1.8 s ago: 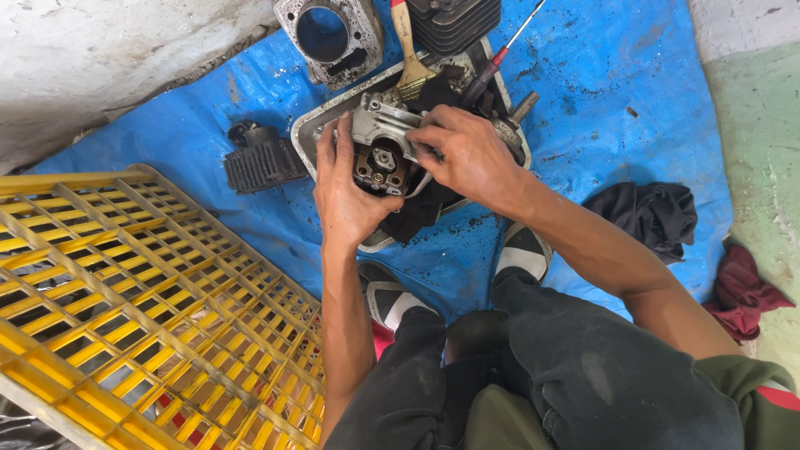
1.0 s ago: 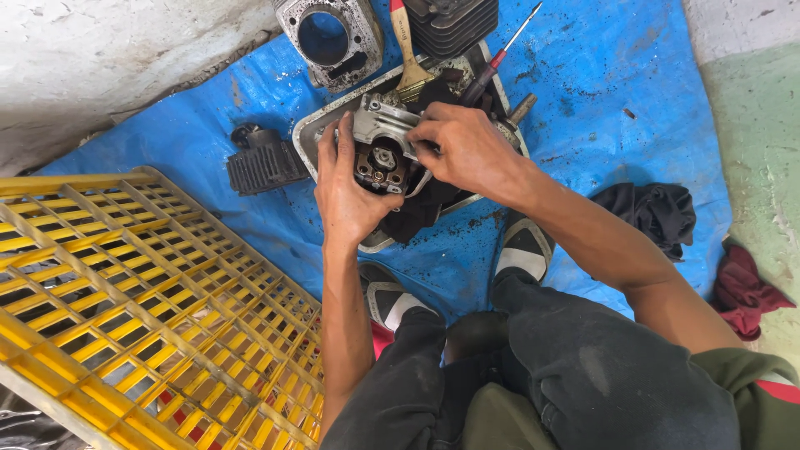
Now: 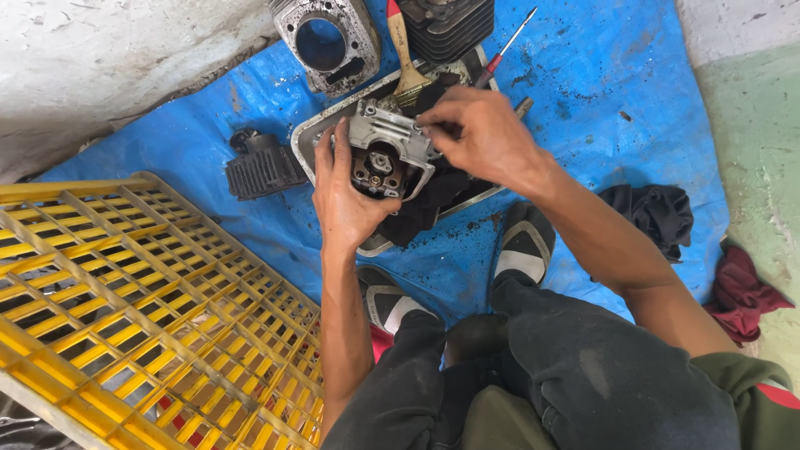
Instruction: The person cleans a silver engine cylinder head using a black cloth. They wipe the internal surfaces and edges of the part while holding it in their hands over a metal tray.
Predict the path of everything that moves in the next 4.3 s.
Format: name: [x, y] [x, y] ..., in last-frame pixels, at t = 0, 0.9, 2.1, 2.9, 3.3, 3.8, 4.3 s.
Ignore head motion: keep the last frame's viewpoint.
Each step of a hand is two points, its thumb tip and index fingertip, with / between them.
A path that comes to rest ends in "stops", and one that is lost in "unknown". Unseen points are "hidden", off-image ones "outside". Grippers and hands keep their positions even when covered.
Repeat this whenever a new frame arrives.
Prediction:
small dark scrubbing scrap: [428, 129] [420, 141] [425, 141] [431, 151] [424, 146] [422, 144] [407, 146]
left hand: [397, 203]/[343, 117] [400, 204]/[348, 115] [398, 204]/[339, 117] [394, 198]/[332, 130] stops
right hand: [430, 133]/[422, 120] [418, 146]/[406, 135] [414, 144]/[407, 133] [422, 154]/[414, 142] [415, 155]/[410, 138] [411, 153]/[406, 133] [412, 154]/[396, 131]

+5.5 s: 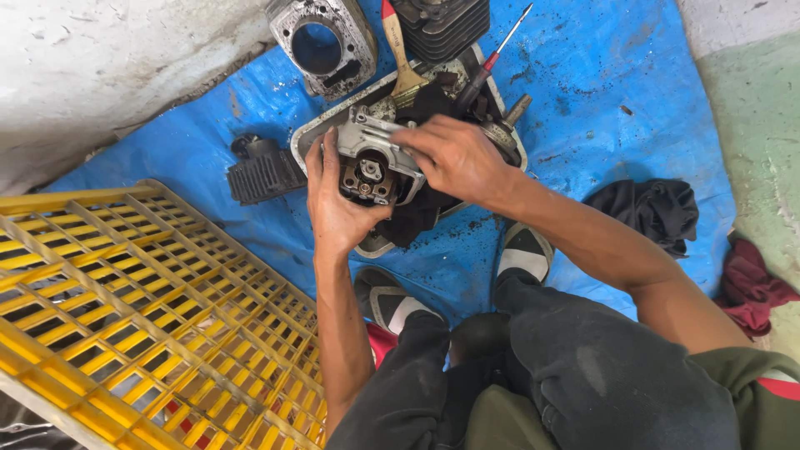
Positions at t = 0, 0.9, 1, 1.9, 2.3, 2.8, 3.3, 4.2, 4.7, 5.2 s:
silver engine cylinder head: [375, 156] [378, 158] [378, 157] [377, 160] [374, 164] [380, 174] [379, 176] [377, 176] [376, 176] [369, 177]
small dark scrubbing scrap: [405, 149] [401, 142] [404, 143] [408, 144] [421, 142] [422, 148] [421, 151] [419, 165] [414, 171] [405, 166]
left hand: [389, 204]/[334, 127] [390, 203]/[338, 127] [390, 207]/[337, 127] [393, 198]/[335, 134] [391, 203]/[328, 143] [405, 207]/[340, 170] [403, 204]/[359, 181] [401, 203]/[357, 182] [406, 223]/[359, 180] [398, 229]/[357, 146]
right hand: [415, 157]/[394, 136] [408, 151]/[391, 125] [410, 151]/[393, 127] [408, 155]/[393, 125] [416, 159]/[405, 117] [411, 160]/[405, 135] [411, 166]/[410, 143] [409, 168]/[406, 158] [405, 180]/[401, 159] [396, 169]/[394, 158]

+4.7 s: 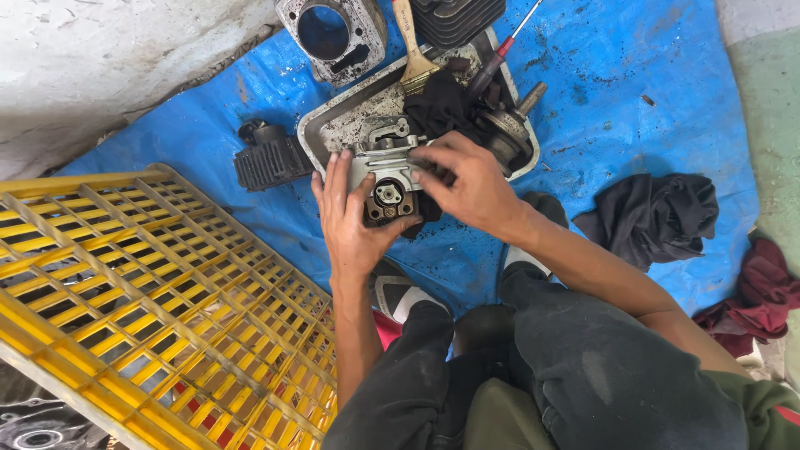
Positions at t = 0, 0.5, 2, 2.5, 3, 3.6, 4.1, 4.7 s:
left hand: [417, 219]/[371, 176] [409, 226]/[368, 141] [410, 223]/[363, 148] stops
right hand: [417, 176]/[413, 155] [408, 166]/[406, 154] [414, 181]/[404, 170] [411, 171]/[401, 160] [417, 175]/[406, 167] [407, 172]/[400, 157] [401, 168]/[399, 158] [418, 183]/[398, 168]

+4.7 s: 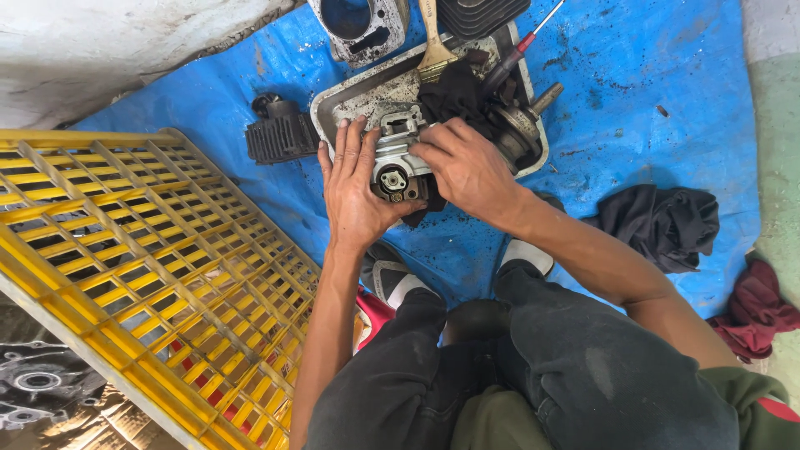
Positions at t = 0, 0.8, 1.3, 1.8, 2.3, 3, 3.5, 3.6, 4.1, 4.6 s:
right hand: [433, 167]/[414, 150] [425, 148]/[422, 136] [412, 145]/[412, 136] [419, 147]/[415, 138] [422, 159]/[418, 150] [446, 144]/[431, 135] [462, 136]/[441, 125] [452, 138]/[438, 129] [462, 149]/[442, 140] [477, 147]/[451, 138]

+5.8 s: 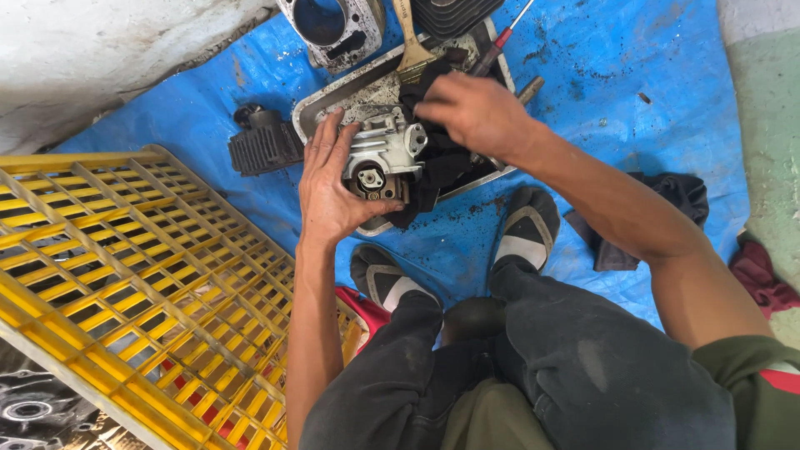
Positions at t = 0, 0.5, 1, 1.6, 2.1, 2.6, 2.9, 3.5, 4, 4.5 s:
left hand: [397, 211]/[356, 124] [399, 211]/[355, 125] [399, 211]/[356, 128] [399, 212]/[356, 129] [399, 211]/[356, 127] [398, 212]/[357, 129] [399, 209]/[356, 126] [401, 206]/[336, 116] [392, 197]/[315, 120] [371, 189]/[333, 142]
right hand: [447, 120]/[420, 111] [445, 116]/[418, 107] [444, 111]/[418, 102] [438, 143]/[408, 139] [443, 116]/[413, 106] [444, 149]/[411, 140] [440, 134]/[411, 128] [425, 127]/[402, 115] [412, 148]/[389, 137] [414, 122]/[401, 115]

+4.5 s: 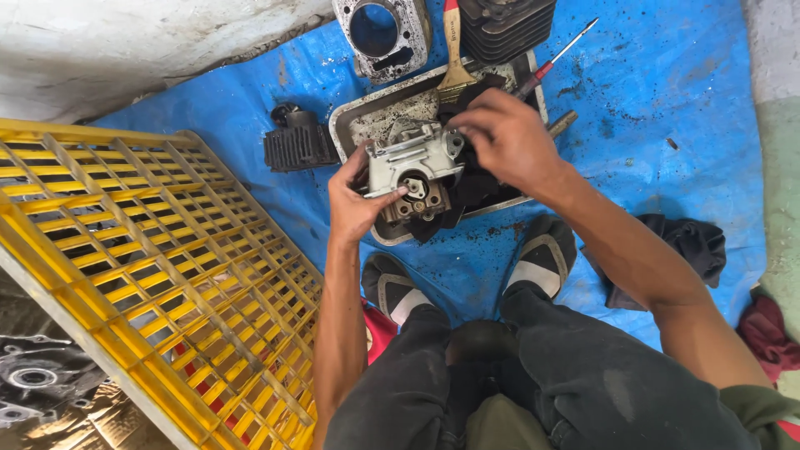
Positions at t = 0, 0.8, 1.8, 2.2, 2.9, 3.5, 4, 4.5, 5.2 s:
silver engine cylinder head: [412, 166] [418, 162] [427, 162] [428, 162] [433, 162] stops
small dark scrubbing scrap: [456, 131] [442, 154] [438, 160] [446, 158] [454, 159] [440, 165] [447, 161] [445, 160] [458, 157]
left hand: [407, 192]/[375, 141] [430, 189]/[394, 128] [443, 191]/[409, 131] [445, 189]/[409, 132] [447, 190]/[414, 135] stops
right hand: [464, 131]/[453, 123] [451, 156]/[440, 144] [462, 178]/[436, 159] [472, 168]/[449, 153] [481, 161]/[459, 151] [468, 177]/[443, 163] [474, 166]/[452, 157] [470, 167]/[448, 157] [483, 161]/[460, 152]

